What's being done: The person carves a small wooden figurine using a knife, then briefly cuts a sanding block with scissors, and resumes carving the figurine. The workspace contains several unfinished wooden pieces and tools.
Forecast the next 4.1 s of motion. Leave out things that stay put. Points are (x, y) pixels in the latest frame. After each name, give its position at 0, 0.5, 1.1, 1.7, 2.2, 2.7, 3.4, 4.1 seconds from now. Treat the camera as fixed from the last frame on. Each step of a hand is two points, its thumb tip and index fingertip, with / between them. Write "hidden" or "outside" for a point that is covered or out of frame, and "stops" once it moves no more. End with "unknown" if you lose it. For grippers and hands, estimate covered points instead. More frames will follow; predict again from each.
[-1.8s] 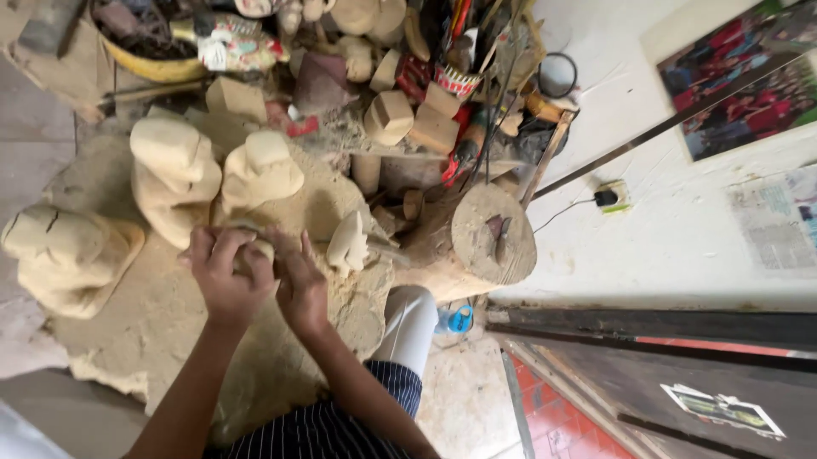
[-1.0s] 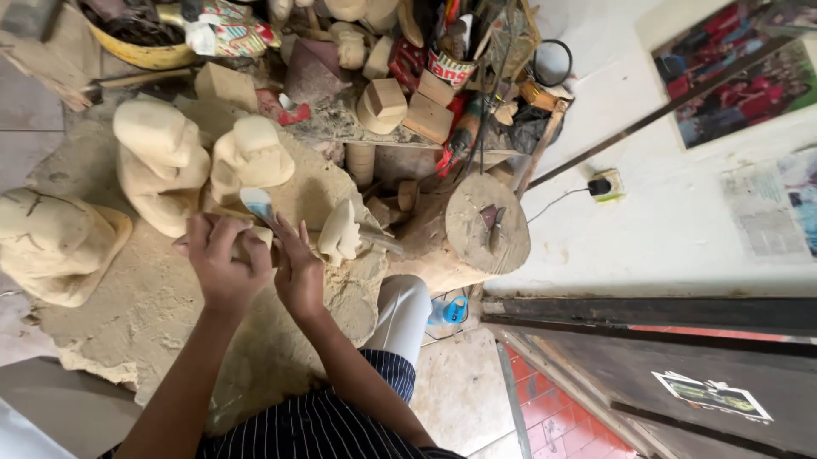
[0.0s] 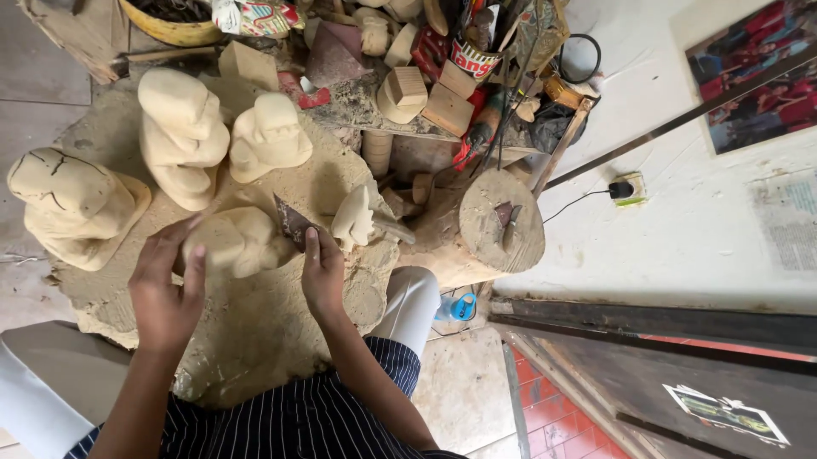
small pale wooden figurine: (234, 242) (228, 247) (232, 238) (259, 233) (256, 222) stops
small worn piece of sandpaper: (294, 223) (278, 235) (289, 243) (316, 217) (274, 190) (265, 184) (249, 185) (271, 189)
left hand: (196, 245)/(194, 219) (200, 228)/(197, 222) (168, 211)/(195, 215) (251, 189)/(279, 199) (229, 201)/(254, 198) (237, 201)/(251, 203) stops
right hand: (310, 230)/(294, 230) (294, 248)/(282, 241) (300, 258)/(286, 250) (333, 218)/(322, 203) (279, 227)/(269, 207) (274, 229)/(258, 208) (252, 193)/(242, 181) (274, 227)/(255, 210)

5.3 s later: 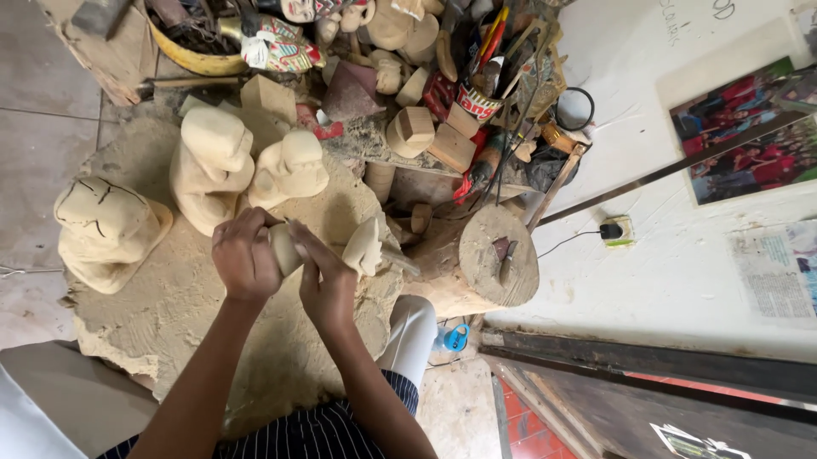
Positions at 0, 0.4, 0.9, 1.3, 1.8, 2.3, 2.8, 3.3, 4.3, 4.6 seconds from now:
small pale wooden figurine: (285, 249) (285, 250) (285, 252) (285, 249) (287, 250) (287, 251) (284, 274) (284, 274) (284, 274) (274, 257)
small worn piece of sandpaper: (291, 228) (291, 227) (304, 237) (303, 235) (306, 230) (339, 260) (344, 273) (313, 293) (339, 270) (305, 229)
left hand: (269, 235)/(281, 232) (269, 234)/(279, 231) (268, 236)/(280, 235) (270, 234)/(281, 233) (270, 236)/(283, 233) (264, 226)/(279, 225) (344, 289)/(341, 260) (290, 303)/(302, 283) (266, 282)/(257, 259) (291, 241)/(279, 226)
right hand: (300, 244)/(287, 228) (302, 235)/(288, 223) (307, 255)/(297, 243) (307, 254)/(297, 239) (305, 253)/(293, 239) (365, 254)/(349, 259) (373, 254)/(361, 257) (326, 293)/(328, 281) (361, 275)/(360, 274) (305, 240)/(301, 249)

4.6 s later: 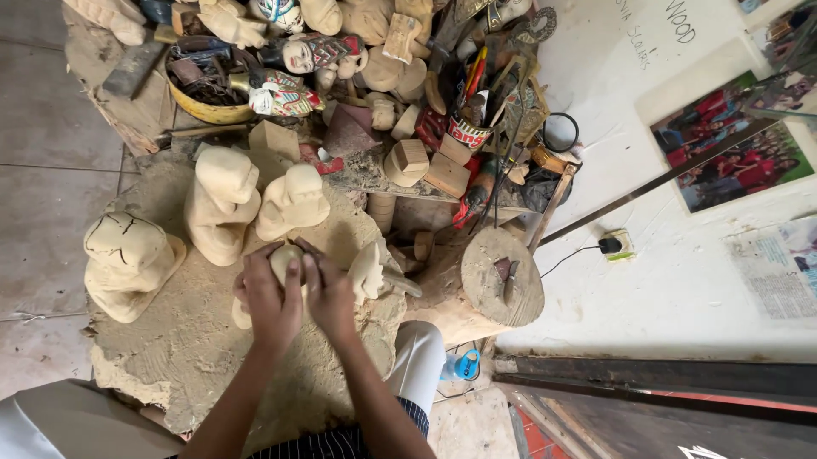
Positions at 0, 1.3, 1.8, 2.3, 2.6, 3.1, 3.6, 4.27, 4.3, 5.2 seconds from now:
small worn piece of sandpaper: (304, 249) (298, 242) (301, 247) (309, 253) (304, 249) (311, 251) (309, 250) (349, 260) (347, 262) (314, 285)
left hand: (291, 263)/(281, 249) (291, 254)/(284, 248) (286, 255)/(283, 245) (288, 261)/(286, 250) (290, 254)/(287, 240) (290, 260)/(287, 243) (292, 256)/(291, 241) (299, 261)/(301, 252) (304, 264)/(307, 261) (307, 297)/(312, 277)
right hand: (303, 258)/(301, 268) (313, 243)/(299, 237) (320, 254)/(306, 240) (323, 263)/(305, 252) (317, 251)/(294, 255) (317, 272)/(304, 256) (318, 274)/(303, 259) (380, 259)/(367, 260) (381, 259)/(369, 261) (362, 285)/(350, 266)

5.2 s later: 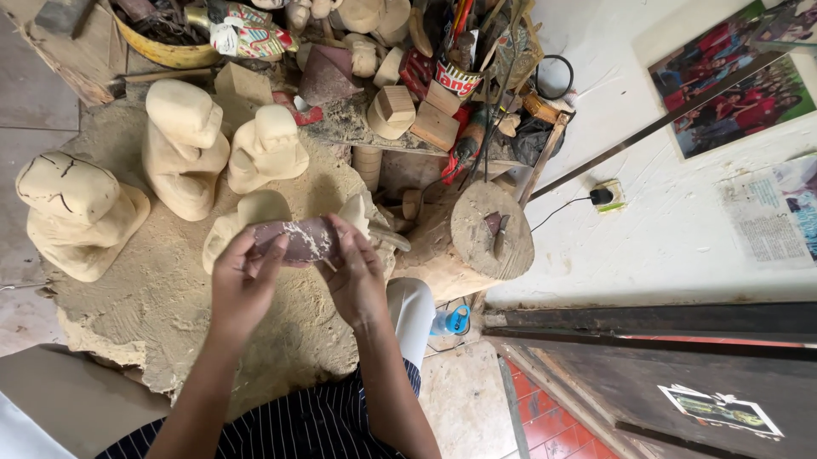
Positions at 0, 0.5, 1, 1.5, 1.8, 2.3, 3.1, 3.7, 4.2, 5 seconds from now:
small pale wooden figurine: (249, 223) (249, 223) (262, 220) (274, 223) (256, 227) stops
small worn piece of sandpaper: (296, 241) (307, 287) stops
large curled maroon sandpaper sheet: (327, 75) (327, 75) (327, 75) (327, 75) (327, 75) (327, 75) (348, 72) (386, 142) (393, 49) (388, 41)
left hand: (285, 248)/(289, 226) (237, 226)/(242, 192) (241, 216)/(261, 194) (257, 190)/(267, 185) (310, 176)/(307, 166) (314, 189)/(298, 178) (320, 180)/(303, 141) (382, 155)/(368, 90) (387, 62)/(357, 26) (381, 57)/(353, 36)
right hand: (344, 233)/(331, 214) (317, 223)/(310, 206) (289, 235)/(264, 207) (299, 216)/(281, 186) (331, 168)/(315, 163) (316, 70)/(360, 95) (347, 72)/(375, 85) (372, 160)/(409, 139) (449, 28)/(466, 29) outside/(467, 1)

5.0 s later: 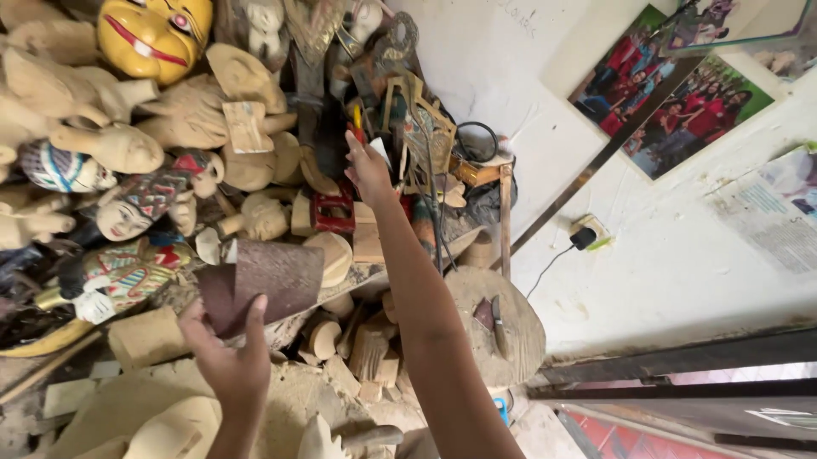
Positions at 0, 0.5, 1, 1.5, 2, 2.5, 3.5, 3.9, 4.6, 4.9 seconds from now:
large curled maroon sandpaper sheet: (262, 283) (267, 284) (261, 357) outside outside outside outside outside outside outside
scissors with red and yellow handles: (356, 128) (359, 203) (350, 349) outside outside outside outside outside outside outside
left hand: (260, 305)/(216, 302) (259, 297)/(208, 295) (255, 388)/(202, 390) outside outside outside outside outside outside outside
right hand: (350, 133)/(348, 144) (402, 190)/(409, 207) outside outside outside outside outside outside outside outside

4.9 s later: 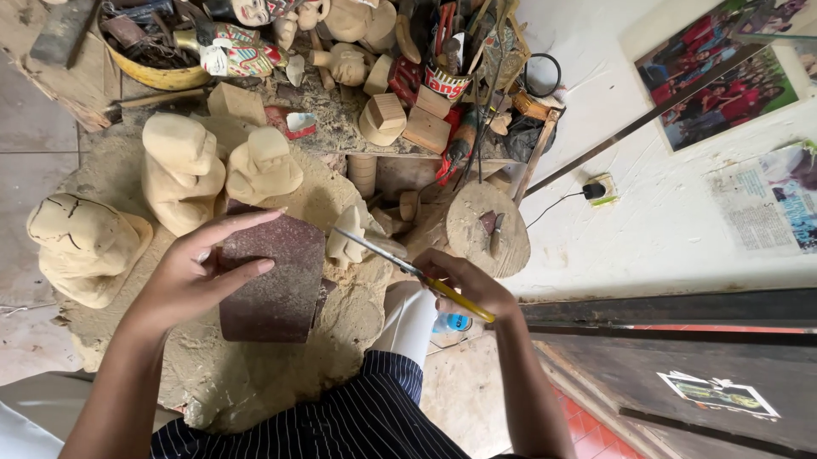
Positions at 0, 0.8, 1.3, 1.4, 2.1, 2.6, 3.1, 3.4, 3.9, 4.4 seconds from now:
large curled maroon sandpaper sheet: (272, 275) (289, 280) (292, 273) (293, 274) (295, 277) (300, 281) stops
scissors with red and yellow handles: (415, 272) (392, 283) (393, 279) (394, 279) (400, 288) (401, 294) stops
left hand: (268, 265)/(278, 214) (293, 282)/(308, 222) (295, 273)/(309, 213) (297, 274)/(311, 216) (301, 279)/(317, 216) (304, 286)/(323, 216) (309, 289)/(326, 217) (315, 295)/(332, 223) (309, 290)/(325, 208) (308, 296)/(325, 213)
right hand: (432, 308)/(416, 277) (417, 323)/(398, 278) (416, 318)/(400, 275) (417, 319)/(402, 276) (410, 323)/(404, 287) (417, 330)/(410, 292) (423, 332)/(407, 296) (420, 335)/(405, 295) (409, 333)/(402, 294) (424, 325)/(406, 295)

